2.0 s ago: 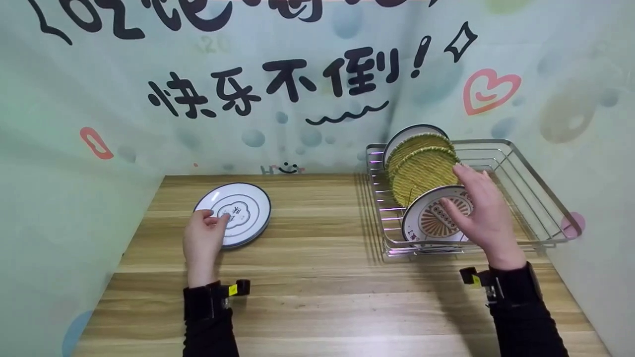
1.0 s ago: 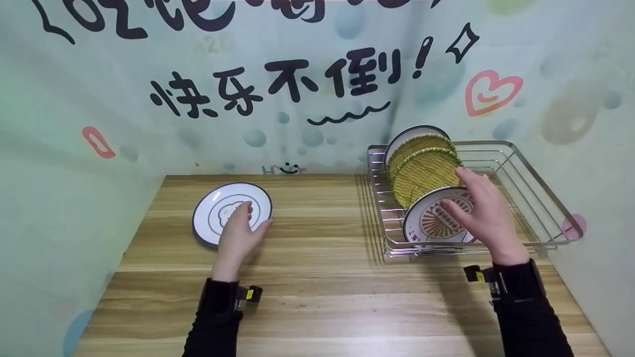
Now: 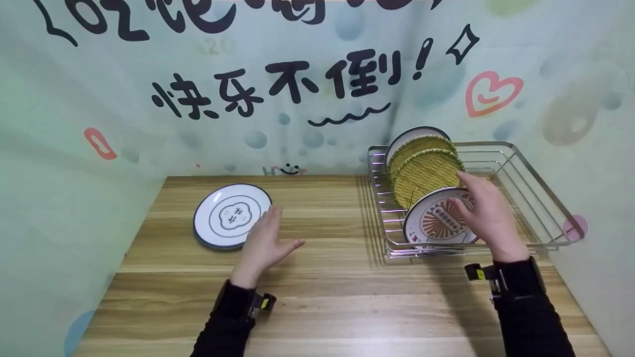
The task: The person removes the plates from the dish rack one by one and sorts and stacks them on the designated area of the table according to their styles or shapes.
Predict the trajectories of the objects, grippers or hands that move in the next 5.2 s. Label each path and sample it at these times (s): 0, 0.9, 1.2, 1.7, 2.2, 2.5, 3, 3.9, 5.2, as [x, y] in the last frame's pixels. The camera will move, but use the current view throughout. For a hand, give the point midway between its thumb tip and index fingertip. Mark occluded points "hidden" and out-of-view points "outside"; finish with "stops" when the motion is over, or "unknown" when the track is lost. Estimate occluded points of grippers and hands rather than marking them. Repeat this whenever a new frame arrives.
white plate with orange sunburst pattern: [442, 219] [442, 219] [444, 220] [446, 216] [444, 209] [439, 202] [431, 198] [412, 199] [393, 203]
left hand: [289, 216] [308, 224] [314, 225] [327, 227] [339, 228] [346, 226] [354, 223] [361, 210] [352, 207]
right hand: [453, 179] [452, 182] [455, 183] [461, 183] [464, 174] [464, 168] [459, 165] [444, 164] [427, 169]

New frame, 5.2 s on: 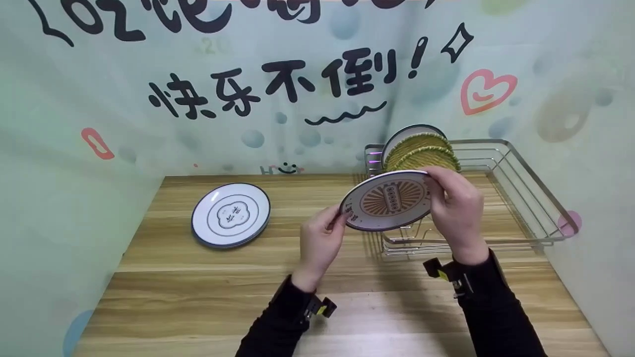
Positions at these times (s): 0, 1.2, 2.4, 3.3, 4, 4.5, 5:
white plate with orange sunburst pattern: [389, 200] [368, 201] [337, 195] [307, 195] [282, 196] [266, 198] [248, 199]
left hand: [348, 204] [326, 201] [297, 199] [271, 202] [249, 205] [236, 208] [220, 211]
right hand: [422, 167] [402, 169] [396, 188] [399, 198] [409, 198] [419, 197] [425, 194]

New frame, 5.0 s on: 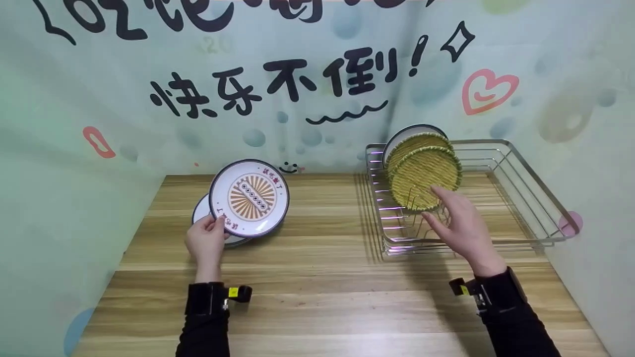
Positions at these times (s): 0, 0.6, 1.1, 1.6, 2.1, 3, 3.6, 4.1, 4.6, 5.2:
white plate with orange sunburst pattern: [249, 198] [230, 204] [228, 208] [230, 211] stops
left hand: [221, 210] [204, 217] [201, 220] [201, 221] [199, 222] [196, 218] [211, 213] [228, 213] [240, 212] [258, 213]
right hand: [426, 194] [428, 193] [431, 191] [434, 186] [435, 182] [437, 173] [438, 162] [436, 156] [435, 153] [432, 150]

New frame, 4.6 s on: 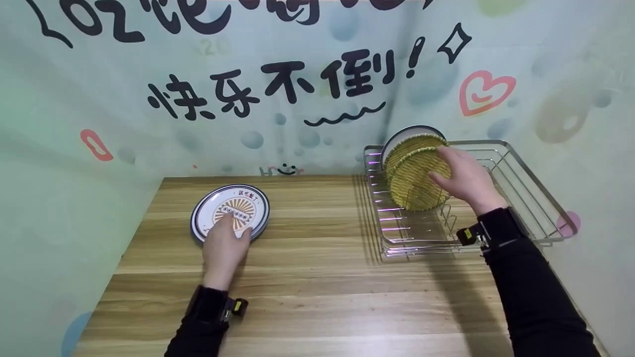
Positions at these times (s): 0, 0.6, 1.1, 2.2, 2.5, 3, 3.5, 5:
round woven bamboo plate: [423, 178] [423, 178] [423, 178] [422, 182] [422, 183] [417, 178] [412, 171] [394, 170]
left hand: [239, 214] [257, 215] [273, 218] [302, 222] [307, 224] [314, 225] [321, 225] [334, 212]
right hand: [433, 154] [430, 151] [426, 152] [432, 149] [432, 152] [430, 147] [426, 138] [415, 132]

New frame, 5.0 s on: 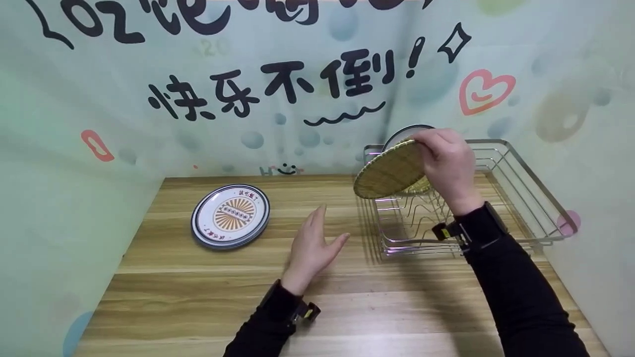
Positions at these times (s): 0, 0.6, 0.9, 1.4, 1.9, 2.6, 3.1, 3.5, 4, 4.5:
round woven bamboo plate: [393, 170] [379, 179] [374, 183] [366, 189] [362, 191] [355, 195] [342, 193] [332, 192] [329, 199] [328, 208]
left hand: [334, 212] [335, 205] [334, 201] [332, 199] [326, 204] [313, 206] [302, 209] [296, 210] stops
right hand: [414, 132] [400, 141] [394, 144] [389, 149] [385, 153] [376, 158] [386, 164] [395, 171] [400, 178] [405, 180]

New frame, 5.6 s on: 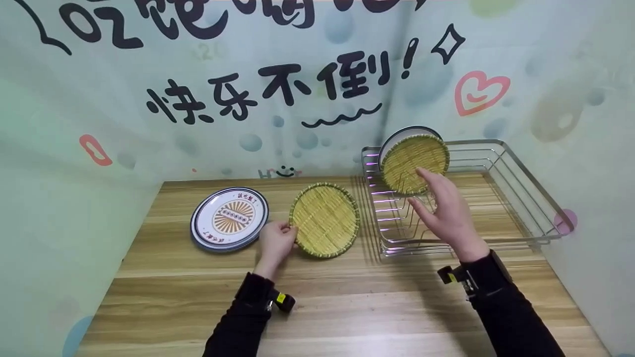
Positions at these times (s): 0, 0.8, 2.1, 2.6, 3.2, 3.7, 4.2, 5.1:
left hand: [296, 221] [294, 223] [285, 216] [286, 214] [291, 221] [296, 224] [300, 228] [316, 234]
right hand: [413, 177] [418, 174] [418, 168] [418, 159] [419, 154] [420, 150] [418, 144] [416, 140]

